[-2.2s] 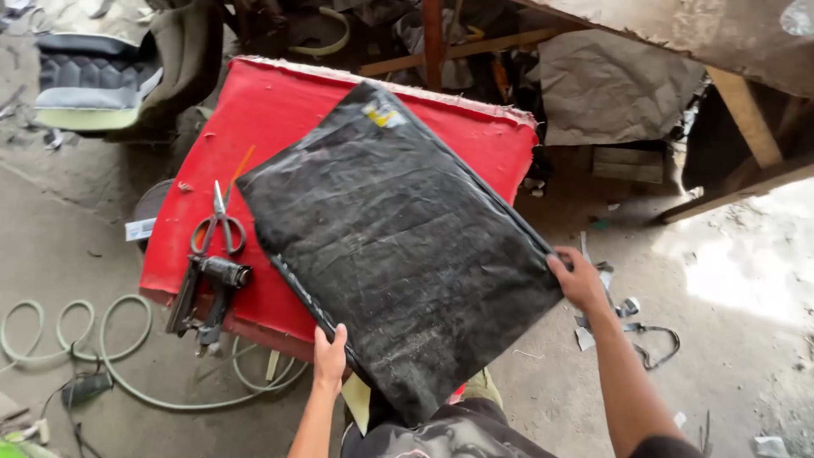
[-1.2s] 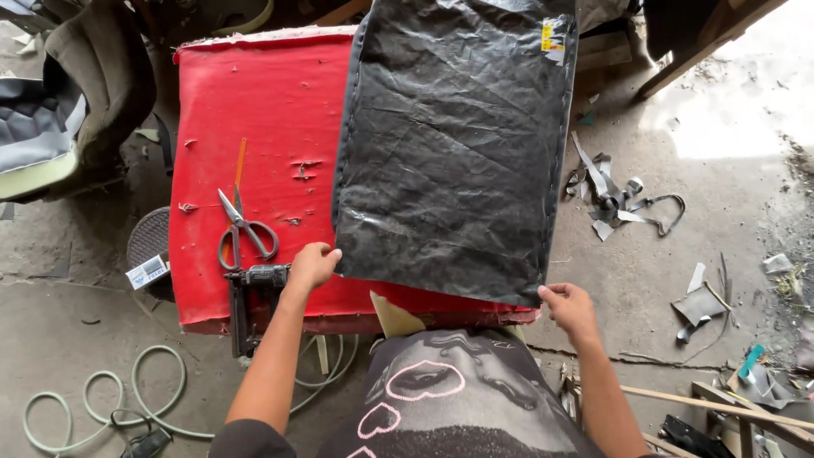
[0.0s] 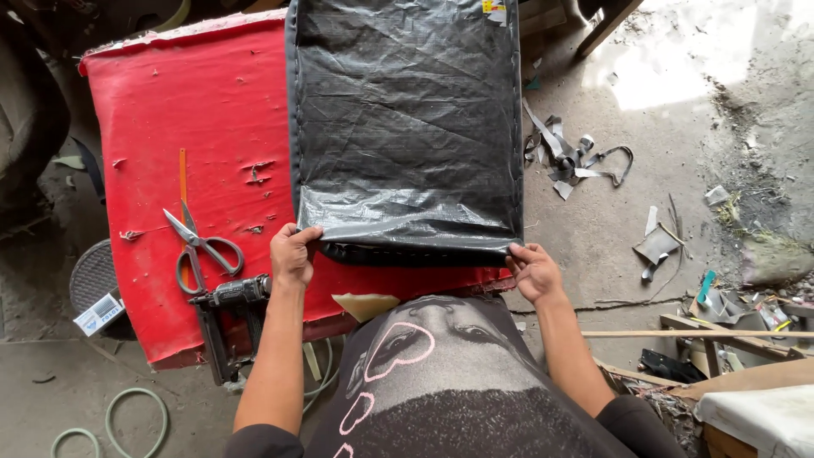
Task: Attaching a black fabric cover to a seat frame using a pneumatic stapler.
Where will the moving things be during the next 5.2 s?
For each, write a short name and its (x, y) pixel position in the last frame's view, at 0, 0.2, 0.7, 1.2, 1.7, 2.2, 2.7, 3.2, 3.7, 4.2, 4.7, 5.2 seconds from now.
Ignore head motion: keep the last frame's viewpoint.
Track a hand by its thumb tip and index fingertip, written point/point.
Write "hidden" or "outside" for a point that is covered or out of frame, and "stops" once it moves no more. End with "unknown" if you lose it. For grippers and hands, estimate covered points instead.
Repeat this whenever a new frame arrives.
black fabric-covered seat panel: (406, 117) (407, 116) (405, 117) (403, 118) (405, 123) (409, 125) (430, 122) (419, 127) (405, 130) (389, 127) (388, 130) (390, 123)
left hand: (320, 228)/(308, 231) (321, 228)/(305, 232) (312, 238)/(309, 240) (316, 239)/(300, 235) (344, 245)/(339, 250) (378, 244)/(377, 252) (357, 242)/(331, 245) (330, 235)/(316, 228) (311, 258)/(304, 265) (308, 255)/(307, 237) (310, 267)/(311, 267) (306, 250)/(313, 247)
right hand: (512, 244)/(521, 248) (514, 253)/(521, 252) (520, 250)/(519, 252) (512, 251)/(534, 247) (511, 251)/(530, 248) (514, 262)/(533, 245) (450, 261)/(441, 221) (447, 273)/(431, 238) (410, 293)/(410, 239) (413, 256)/(410, 235) (426, 259)/(407, 241) (430, 259)/(419, 252)

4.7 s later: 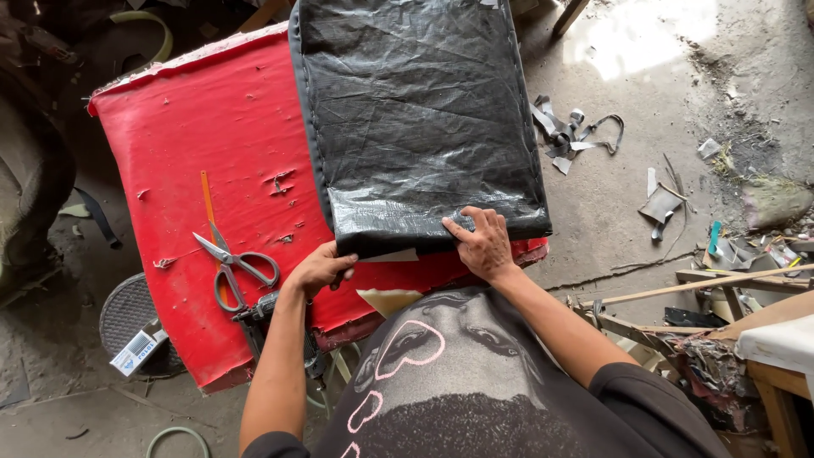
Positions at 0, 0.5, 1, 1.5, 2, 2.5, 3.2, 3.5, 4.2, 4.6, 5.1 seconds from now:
black fabric-covered seat panel: (415, 114) (414, 109) (413, 109) (414, 109) (417, 109) (432, 105) (414, 101) (405, 111) (421, 114) (419, 127) (412, 126)
left hand: (358, 259)/(359, 259) (348, 245)/(355, 242) (368, 241)/(358, 234) (362, 244)/(337, 243) (393, 235)/(377, 252) (389, 243)/(375, 248) (441, 230)/(433, 230) (442, 236)/(427, 246) (481, 223)/(481, 228) (481, 232)/(491, 233) (452, 228)/(461, 257)
right hand: (466, 235)/(446, 220) (470, 235)/(459, 229) (467, 240)/(458, 235) (458, 230)/(449, 226) (458, 228)/(456, 233) (462, 242)/(449, 231) (425, 210)/(418, 239) (414, 226)/(413, 239) (407, 237)/(394, 241) (412, 246)/(389, 242) (413, 255)/(388, 252)

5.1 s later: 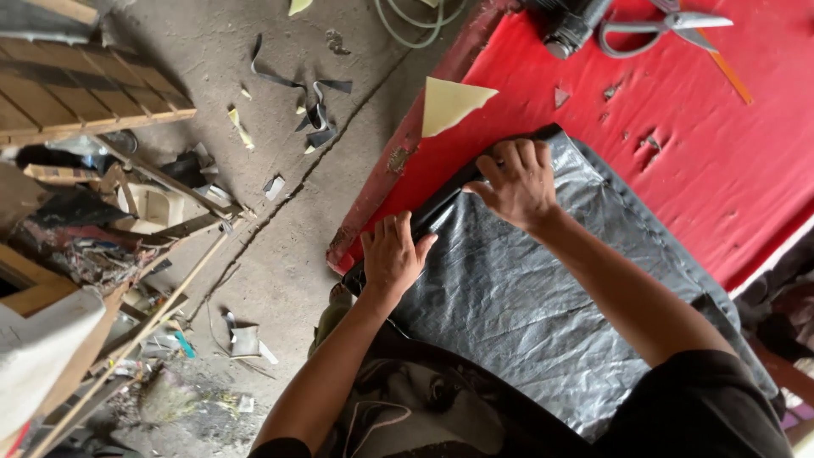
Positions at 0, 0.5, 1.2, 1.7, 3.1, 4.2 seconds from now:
black fabric-covered seat panel: (560, 318) (589, 324) (558, 329) (548, 333) (549, 332) (534, 333)
pneumatic stapler: (566, 19) (566, 19) (566, 19) (566, 19) (498, 69) (433, 225)
left hand: (437, 239)/(406, 215) (444, 224)/(431, 206) (479, 201)/(467, 167) (490, 180)/(486, 156) (472, 77)/(467, 64) (406, 216)/(406, 221)
right hand: (462, 185)/(488, 167) (450, 215)/(484, 180) (447, 218)/(494, 216) (429, 222)/(471, 225) (420, 223)/(452, 225) (398, 246)/(425, 253)

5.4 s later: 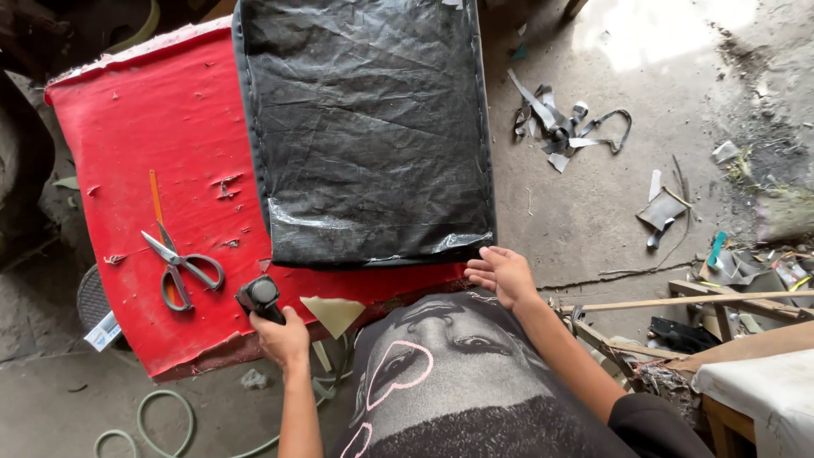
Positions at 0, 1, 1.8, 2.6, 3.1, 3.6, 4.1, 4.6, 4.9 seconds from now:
black fabric-covered seat panel: (369, 121) (369, 121) (372, 121) (371, 115) (371, 113) (372, 116) (377, 116) (383, 123) (386, 122)
pneumatic stapler: (265, 305) (282, 310) (282, 310) (282, 310) (282, 310) (274, 297) (315, 325) (411, 276) (416, 273)
left hand: (285, 313)/(258, 312) (433, 262)/(433, 245) (463, 255)/(471, 250) (473, 259)/(479, 251) (451, 270)/(439, 238) (321, 304)/(275, 305) (339, 331)/(338, 335) (428, 300)/(432, 297) (437, 293)/(434, 284)
right hand: (483, 245)/(491, 249) (478, 232)/(484, 237) (493, 245)/(492, 244) (477, 228)/(495, 241) (479, 234)/(481, 249) (482, 242)/(483, 249) (486, 244)/(484, 246) (492, 248)/(490, 249) (494, 245)/(494, 248)

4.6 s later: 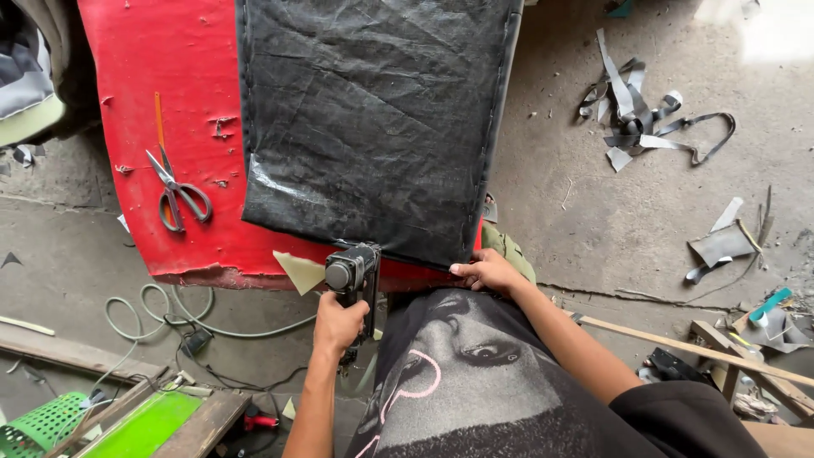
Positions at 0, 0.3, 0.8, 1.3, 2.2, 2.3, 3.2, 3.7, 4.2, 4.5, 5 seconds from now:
black fabric-covered seat panel: (371, 108) (370, 110) (370, 112) (372, 112) (368, 116) (368, 116) (377, 98) (387, 75) (378, 89) (369, 77) (350, 96)
pneumatic stapler: (352, 282) (356, 283) (380, 289) (402, 290) (429, 297) (429, 297) (431, 296) (435, 280) (303, 257) (196, 238) (219, 249)
left hand: (359, 312)/(363, 311) (366, 311)/(371, 298) (385, 314)/(389, 295) (405, 323)/(411, 322) (433, 331)/(432, 332) (432, 332)/(432, 332) (421, 319)/(431, 294) (426, 302)/(435, 281) (307, 286)/(290, 257) (213, 261)/(186, 249) (247, 173)/(238, 169)
right hand: (455, 270)/(458, 267) (455, 270)/(460, 269) (454, 272)/(461, 272) (455, 272)/(462, 273) (458, 270)/(459, 271) (457, 270)/(459, 272) (456, 277)/(456, 274) (459, 277)/(457, 273) (457, 244)/(464, 242) (456, 224)/(472, 229) (458, 218)/(471, 223)

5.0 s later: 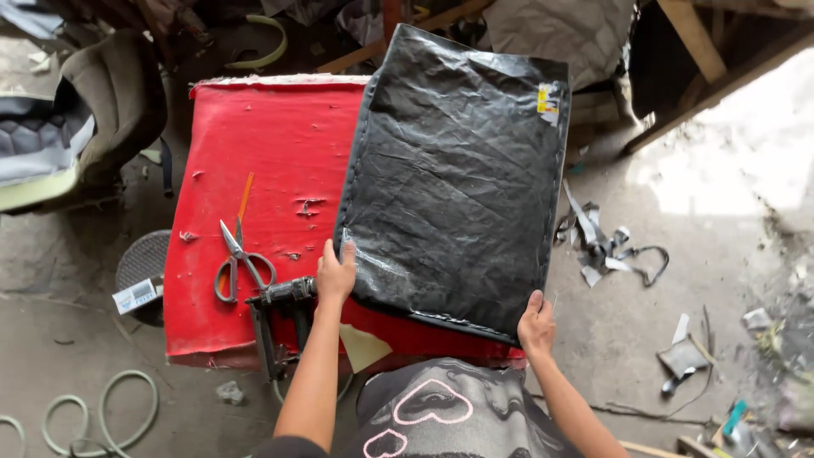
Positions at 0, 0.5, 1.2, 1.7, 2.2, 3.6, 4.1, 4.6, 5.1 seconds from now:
black fabric-covered seat panel: (454, 191) (463, 192) (451, 198) (450, 200) (452, 205) (452, 201) (458, 207) stops
left hand: (351, 244)/(330, 242) (406, 311)/(381, 308) (414, 334)/(414, 341) (413, 332)/(405, 329) (412, 340)/(405, 338) (417, 327)/(415, 337) (416, 323)/(415, 330) (411, 317)/(404, 320) (419, 319)/(413, 319)
right hand: (540, 291)/(538, 302) (589, 246)/(588, 255) (445, 334)/(442, 343) (432, 333)/(435, 340) (433, 327)/(429, 334) (419, 331)/(430, 335) (427, 325)/(425, 348) (425, 322)/(426, 346) (425, 322)/(419, 343)

